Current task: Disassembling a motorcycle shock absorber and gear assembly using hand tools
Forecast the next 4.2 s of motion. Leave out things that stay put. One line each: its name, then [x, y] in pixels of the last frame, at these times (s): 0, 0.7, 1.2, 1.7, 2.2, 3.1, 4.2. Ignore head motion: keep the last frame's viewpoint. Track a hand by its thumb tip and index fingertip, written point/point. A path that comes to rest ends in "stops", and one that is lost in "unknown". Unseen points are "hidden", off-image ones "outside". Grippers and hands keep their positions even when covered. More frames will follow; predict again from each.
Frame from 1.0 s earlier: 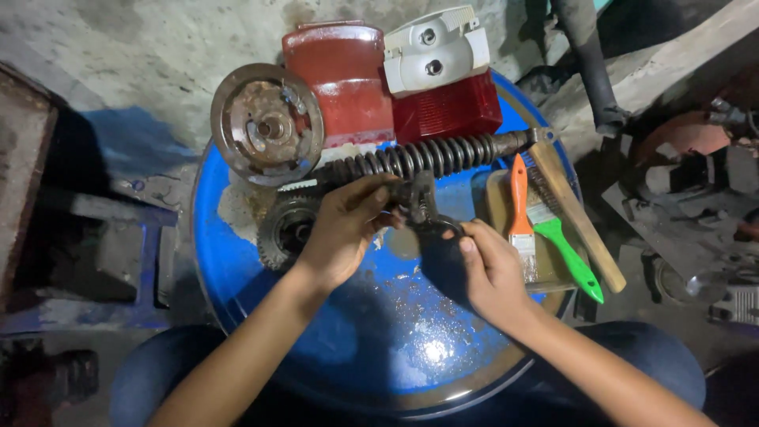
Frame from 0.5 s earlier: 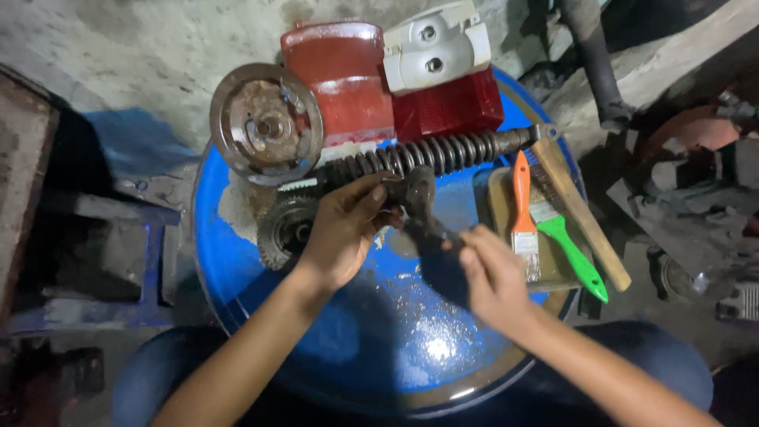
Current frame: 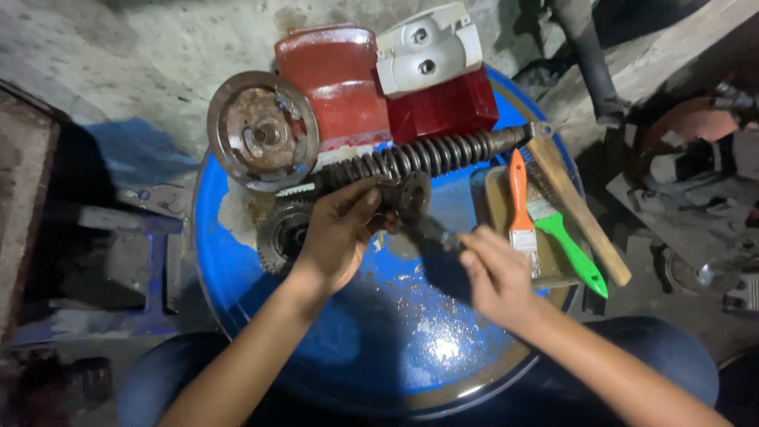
small dark scrubbing brush: [442, 237] [463, 215] [467, 203] [462, 209] [448, 223] [451, 233] [481, 215]
right hand: [457, 255]/[450, 241] [483, 228]/[464, 218] [488, 218]/[475, 207] [476, 227]/[470, 211] [467, 237]/[457, 224] [467, 247]/[458, 234] [495, 232]/[485, 223]

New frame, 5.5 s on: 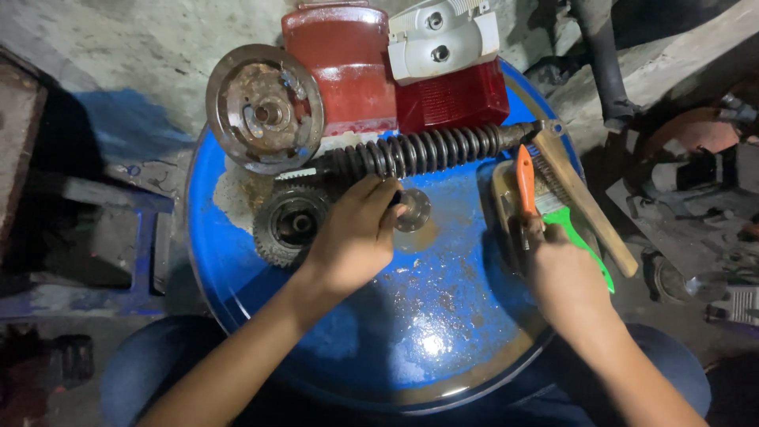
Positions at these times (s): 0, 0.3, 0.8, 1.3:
dark metal flanged shaft: [407, 209] [413, 207] [435, 217] [430, 212]
small dark scrubbing brush: [529, 235] [525, 199] [473, 245] [472, 239]
left hand: [397, 204]/[398, 201] [396, 195]/[405, 194] [408, 205]/[425, 195] [406, 202]/[417, 195]
right hand: [549, 260]/[537, 219] [550, 254]/[546, 195] [490, 273]/[484, 238] [491, 267]/[480, 238]

